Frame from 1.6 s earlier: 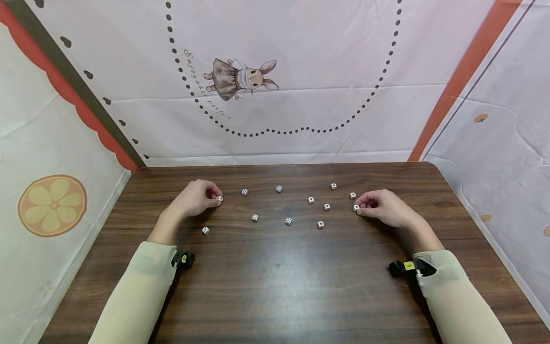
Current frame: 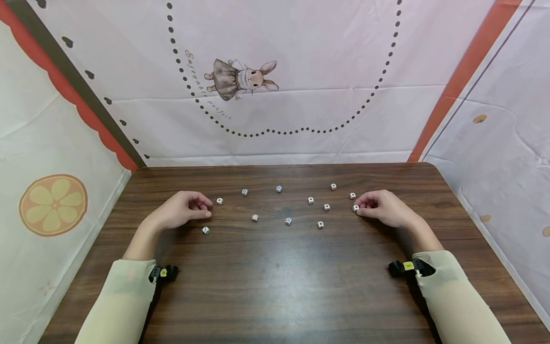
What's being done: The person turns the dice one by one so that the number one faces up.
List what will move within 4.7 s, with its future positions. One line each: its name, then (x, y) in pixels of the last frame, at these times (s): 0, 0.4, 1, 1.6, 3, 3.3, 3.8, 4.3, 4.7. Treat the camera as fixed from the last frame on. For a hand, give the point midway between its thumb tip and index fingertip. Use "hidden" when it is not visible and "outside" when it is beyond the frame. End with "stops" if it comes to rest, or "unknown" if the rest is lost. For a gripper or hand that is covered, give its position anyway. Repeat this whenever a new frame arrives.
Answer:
small white die: (205, 230) (205, 230) (206, 230) (210, 225) (210, 220) (215, 218) (215, 219) (215, 219) (220, 218)
left hand: (206, 211) (203, 228) (202, 233) (205, 228) (205, 224) (209, 222) (210, 223) (215, 222) (216, 221)

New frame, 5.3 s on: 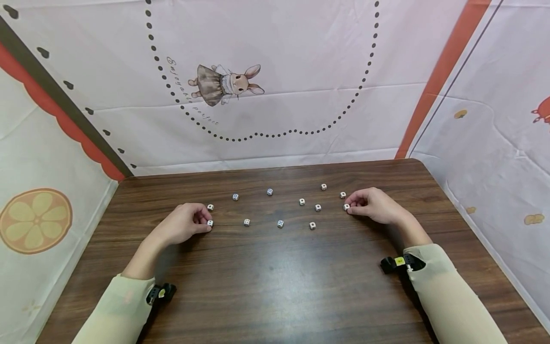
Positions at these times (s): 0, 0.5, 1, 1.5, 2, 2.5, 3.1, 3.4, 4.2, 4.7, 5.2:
left hand: (206, 226) (207, 225) (207, 224) (209, 222) (208, 227) (206, 228) (211, 210) (221, 197) (233, 199) stops

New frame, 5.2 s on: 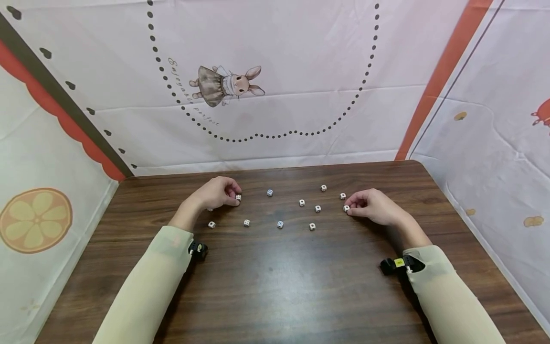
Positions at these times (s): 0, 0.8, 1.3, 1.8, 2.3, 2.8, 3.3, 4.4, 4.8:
left hand: (235, 199) (236, 198) (234, 198) (232, 197) (238, 215) (246, 226) stops

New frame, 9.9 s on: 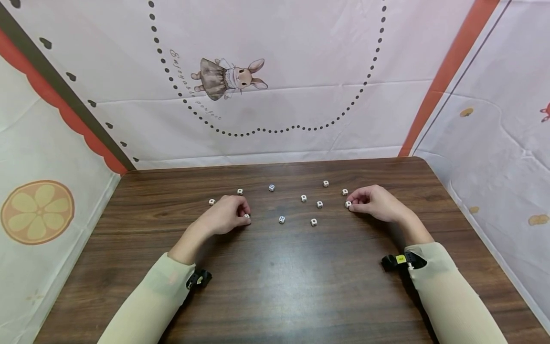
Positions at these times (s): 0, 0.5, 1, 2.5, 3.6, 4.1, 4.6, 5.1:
left hand: (245, 219) (244, 219) (245, 219) (247, 211) (270, 189) (268, 191) stops

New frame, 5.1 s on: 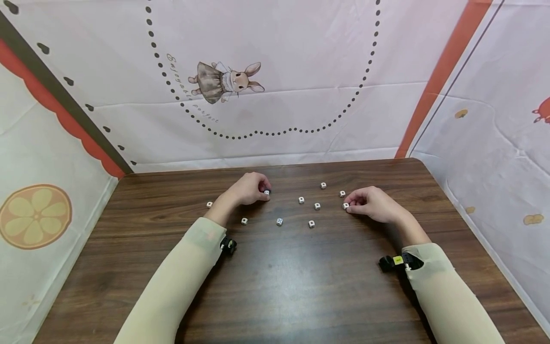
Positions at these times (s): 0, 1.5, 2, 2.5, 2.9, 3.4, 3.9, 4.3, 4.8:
left hand: (265, 195) (262, 194) (277, 222) stops

